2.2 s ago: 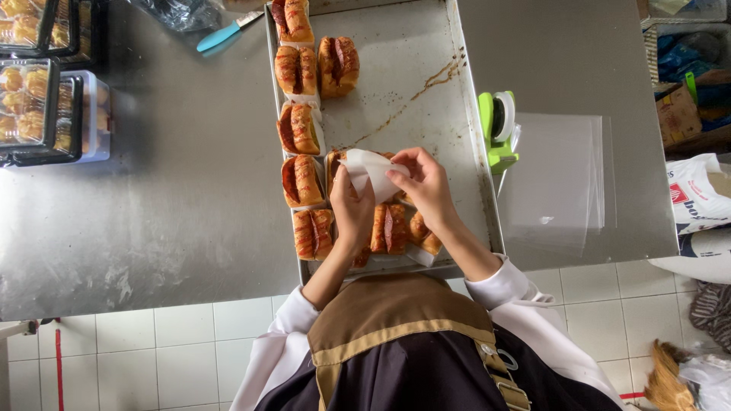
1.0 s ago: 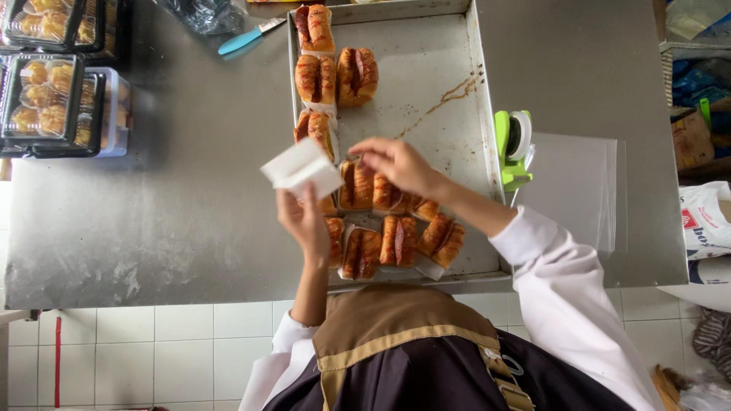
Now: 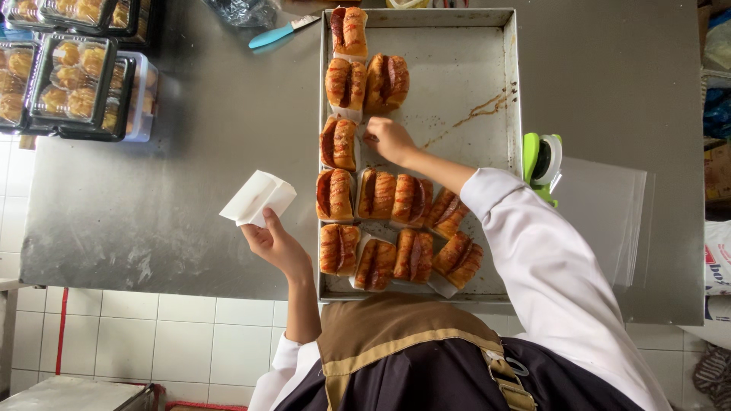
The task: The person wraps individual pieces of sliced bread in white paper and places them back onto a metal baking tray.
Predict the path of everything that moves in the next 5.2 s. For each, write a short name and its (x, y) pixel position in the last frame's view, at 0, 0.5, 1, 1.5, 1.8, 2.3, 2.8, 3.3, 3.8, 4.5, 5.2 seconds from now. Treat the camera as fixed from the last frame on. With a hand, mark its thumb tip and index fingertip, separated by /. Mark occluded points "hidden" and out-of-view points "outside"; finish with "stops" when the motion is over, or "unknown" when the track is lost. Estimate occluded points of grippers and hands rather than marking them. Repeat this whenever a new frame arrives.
white paper wrapper: (258, 199) (262, 197) (259, 197) (259, 199) (260, 198) (261, 197) (259, 198) (258, 198) (258, 199) (268, 193) (288, 186)
left hand: (266, 209)/(256, 200) (271, 208)/(261, 200) (268, 207)/(258, 199) (266, 208)/(259, 201) (268, 207)/(258, 200) (269, 207)/(260, 200) (267, 208)/(258, 200) (267, 209)/(258, 202) (267, 209)/(258, 201) (276, 203)/(268, 193) (272, 196)/(276, 182)
right hand: (385, 133)/(376, 141) (376, 134)/(378, 146) (377, 126)/(378, 124) (377, 113)/(382, 122) (366, 127)/(375, 141) (375, 130)/(371, 142) (365, 154)/(363, 159) (371, 136)/(376, 134) (373, 139)/(373, 153) (396, 148)/(385, 155) (428, 97)/(399, 56)

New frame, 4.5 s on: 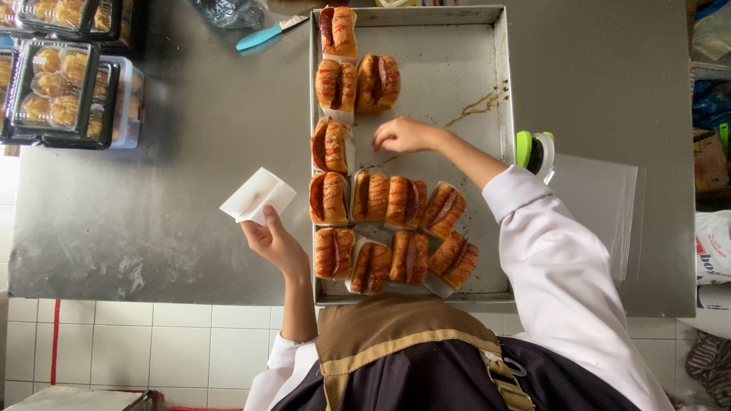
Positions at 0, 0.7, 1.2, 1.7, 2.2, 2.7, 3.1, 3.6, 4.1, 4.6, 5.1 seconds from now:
white paper wrapper: (258, 196) (278, 189) (318, 169) (361, 169) (383, 183) (363, 189) (371, 188) (382, 198) (404, 185) (407, 190) (413, 232)
golden bread piece with meat slice: (377, 83) (382, 93) (392, 118) (440, 137) (456, 147) (420, 181) (425, 176) (424, 187) (445, 179) (447, 177) (410, 197)
left hand: (266, 206)/(258, 197) (262, 200)/(266, 185) (295, 173)/(305, 157) (340, 179)/(353, 158) (362, 197)/(383, 183) (345, 180)/(355, 158) (380, 200)/(368, 171) (400, 219)/(370, 184) (392, 218)/(383, 216) (402, 235)/(358, 218) (404, 211)/(359, 158)
right hand: (387, 146)/(376, 153) (416, 94)/(386, 53) (406, 127)/(408, 108) (436, 179)/(435, 139) (445, 174)/(436, 151) (414, 214)/(425, 179) (416, 208)/(420, 180) (409, 216)/(401, 199) (431, 209)/(434, 173) (443, 198)/(443, 166) (474, 224)/(455, 170)

